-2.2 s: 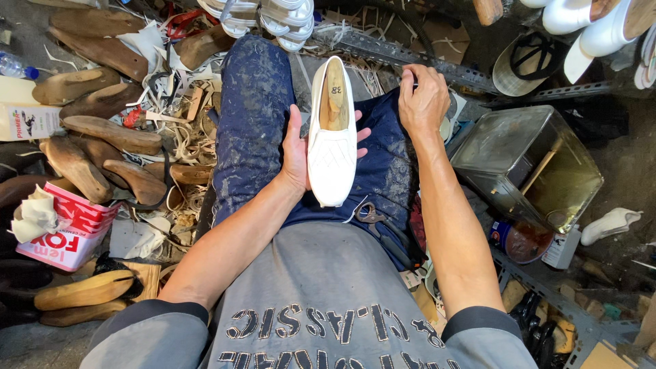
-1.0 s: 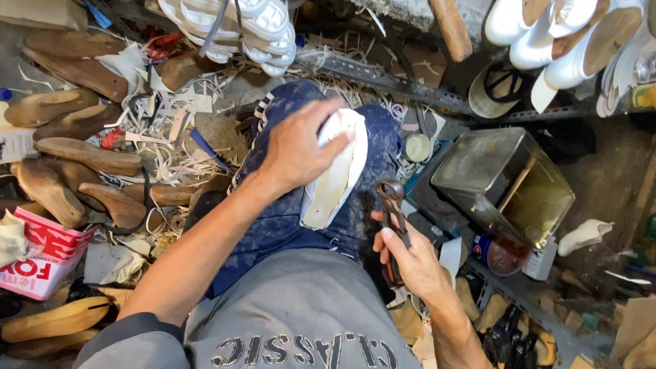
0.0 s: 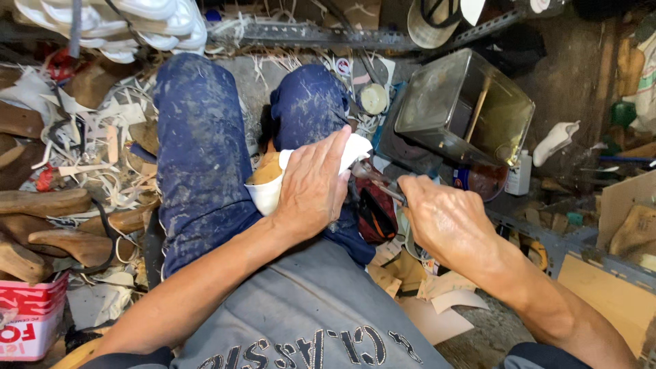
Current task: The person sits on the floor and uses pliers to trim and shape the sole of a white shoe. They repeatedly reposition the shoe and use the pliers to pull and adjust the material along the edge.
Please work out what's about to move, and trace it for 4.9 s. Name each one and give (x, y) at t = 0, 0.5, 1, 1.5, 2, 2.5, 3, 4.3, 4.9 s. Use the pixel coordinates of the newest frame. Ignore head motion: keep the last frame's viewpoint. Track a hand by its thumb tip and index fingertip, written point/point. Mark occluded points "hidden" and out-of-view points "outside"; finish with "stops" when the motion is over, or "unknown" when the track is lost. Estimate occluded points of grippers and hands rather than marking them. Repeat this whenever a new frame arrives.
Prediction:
white shoe on wooden last: (302, 169) (287, 141) (306, 140) (314, 150) (292, 140) (310, 158) (308, 162) (302, 156) (295, 144)
metal pincer pliers: (385, 184) (399, 185) (338, 175) (372, 173) (390, 204) (348, 200) (379, 209) (361, 198) (348, 189)
left hand: (344, 171)/(348, 129) (298, 133)/(286, 85) (296, 133)/(296, 130) (325, 162)/(323, 120) (300, 136)/(298, 105) (314, 170)/(319, 122) (321, 182)/(331, 138) (313, 175)/(324, 129) (297, 168)/(304, 116)
right hand: (411, 208)/(407, 190) (404, 191)/(372, 187) (344, 187)/(341, 198) (382, 190)/(390, 213) (398, 221)/(365, 209) (352, 217)/(338, 211) (376, 216)/(367, 243) (357, 213)/(349, 216) (337, 202)/(332, 204)

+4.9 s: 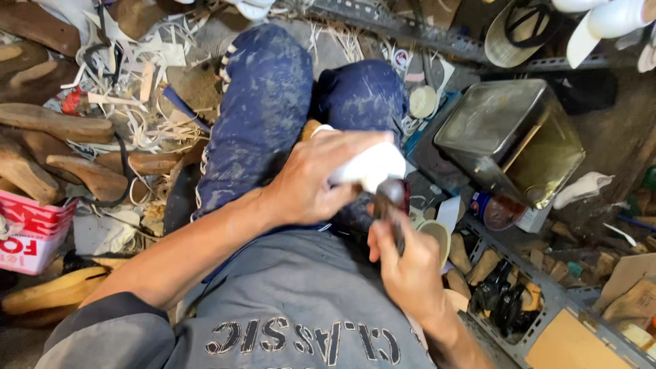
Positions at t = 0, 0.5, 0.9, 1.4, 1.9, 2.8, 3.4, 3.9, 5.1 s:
white shoe on wooden last: (357, 159) (325, 192) (359, 162) (351, 133) (349, 160) (350, 138) stops
metal pincer pliers: (391, 213) (363, 269) (399, 225) (381, 177) (379, 209) (382, 201) (396, 165) (386, 169) (389, 168)
left hand: (351, 184)/(382, 139) (332, 225)/(328, 186) (356, 186)/(387, 147) (348, 151)/(372, 101) (356, 197)/(373, 143) (351, 132)/(362, 105) (354, 133)/(369, 108) stops
right hand: (380, 228)/(372, 226) (371, 265)/(368, 247) (387, 239)/(381, 238) (376, 185)/(368, 204) (380, 212)/(384, 232) (383, 214)/(375, 214) (399, 179)/(389, 187) (392, 188)/(373, 162) (394, 190)/(371, 163)

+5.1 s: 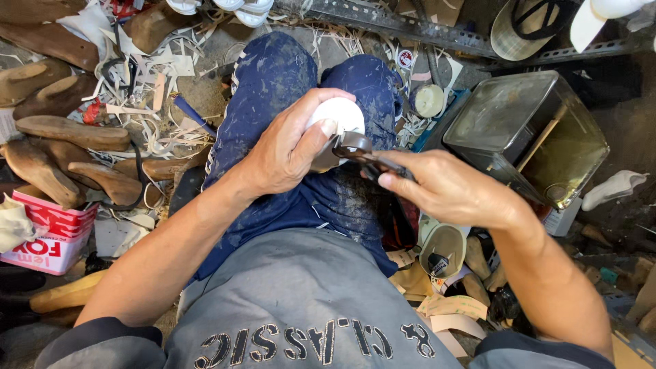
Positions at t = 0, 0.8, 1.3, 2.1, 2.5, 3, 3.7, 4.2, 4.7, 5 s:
white shoe on wooden last: (333, 127) (335, 139) (327, 153) (333, 133) (334, 134) (327, 129) (320, 141) (312, 137) (320, 145) (302, 137)
metal pincer pliers: (371, 159) (363, 175) (340, 223) (348, 219) stops
wooden-handled cobbler's hammer: hidden hidden hidden (457, 32) (451, 127) (452, 107) (385, 131) (382, 133) (493, 144) (451, 151)
left hand: (331, 124)/(349, 100) (332, 137)/(352, 115) (333, 171)/(352, 138) (352, 140)/(338, 80) (351, 139)/(332, 74) (338, 136)/(317, 60) (329, 112)/(297, 52) (328, 106)/(296, 47) (358, 113)/(371, 58) (367, 156)/(351, 80)
right hand: (381, 183)/(360, 157) (367, 188)/(364, 177) (351, 242)/(346, 223) (436, 55)/(430, 49) (420, 144)/(412, 116) (434, 126)/(408, 116) (367, 129)/(373, 104) (352, 137)/(365, 131) (455, 151)/(439, 139) (418, 153)/(399, 170)

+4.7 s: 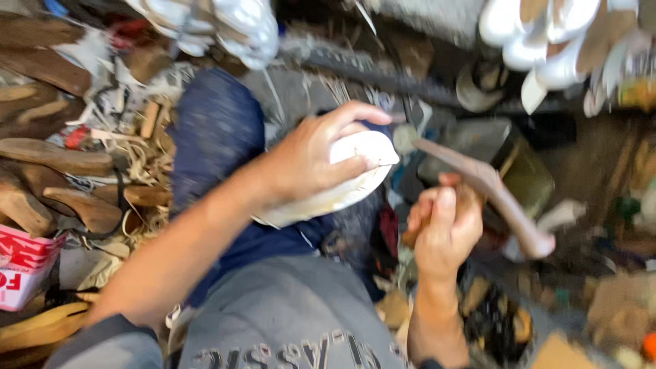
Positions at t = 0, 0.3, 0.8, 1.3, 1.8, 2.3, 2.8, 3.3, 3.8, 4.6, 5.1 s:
white shoe on wooden last: (333, 179) (312, 171) (314, 177) (318, 173) (319, 174) (317, 178) (328, 185) (325, 178) (308, 171) (300, 173) (295, 159)
wooden-handled cobbler's hammer: (477, 184) (443, 188) (438, 215) (452, 193) (453, 203) (427, 189) (463, 222) (443, 217) (467, 41) (453, 44) (453, 44)
left hand: (368, 155)/(380, 112) (368, 190)/(358, 126) (369, 186)/(359, 133) (371, 187)/(376, 161) (373, 182)/(354, 164) (372, 184)/(353, 156) (365, 207)/(367, 176) (364, 199)/(363, 172) (362, 245)/(371, 211) (275, 143)/(318, 139) (261, 130)/(315, 132)
right hand: (446, 189)/(431, 178) (411, 189)/(394, 203) (403, 201)/(403, 196) (434, 201)/(438, 175) (420, 194)/(413, 187) (405, 186)/(403, 175) (427, 226)/(417, 221) (419, 221)/(404, 202) (460, 51)/(454, 31) (339, 113)/(344, 96) (358, 107)/(357, 102)

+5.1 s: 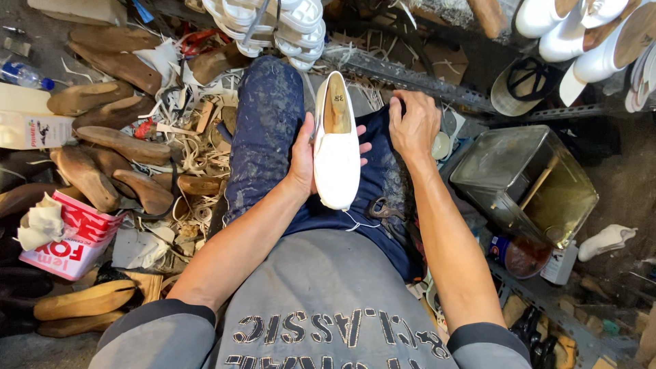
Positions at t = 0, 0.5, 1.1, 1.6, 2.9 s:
white shoe on wooden last: (336, 141) (338, 141) (337, 140) (355, 160) (395, 165)
metal pincer pliers: (391, 217) (391, 217) (391, 217) (396, 233) (451, 189)
left hand: (308, 114)/(354, 120) (306, 114)/(354, 119) (306, 112)/(353, 119) (324, 144)/(367, 160) (403, 175)/(419, 151)
right hand: (394, 99)/(394, 95) (398, 99)/(397, 95) (428, 105)/(419, 94) (404, 244)/(406, 236) (458, 211)/(443, 205)

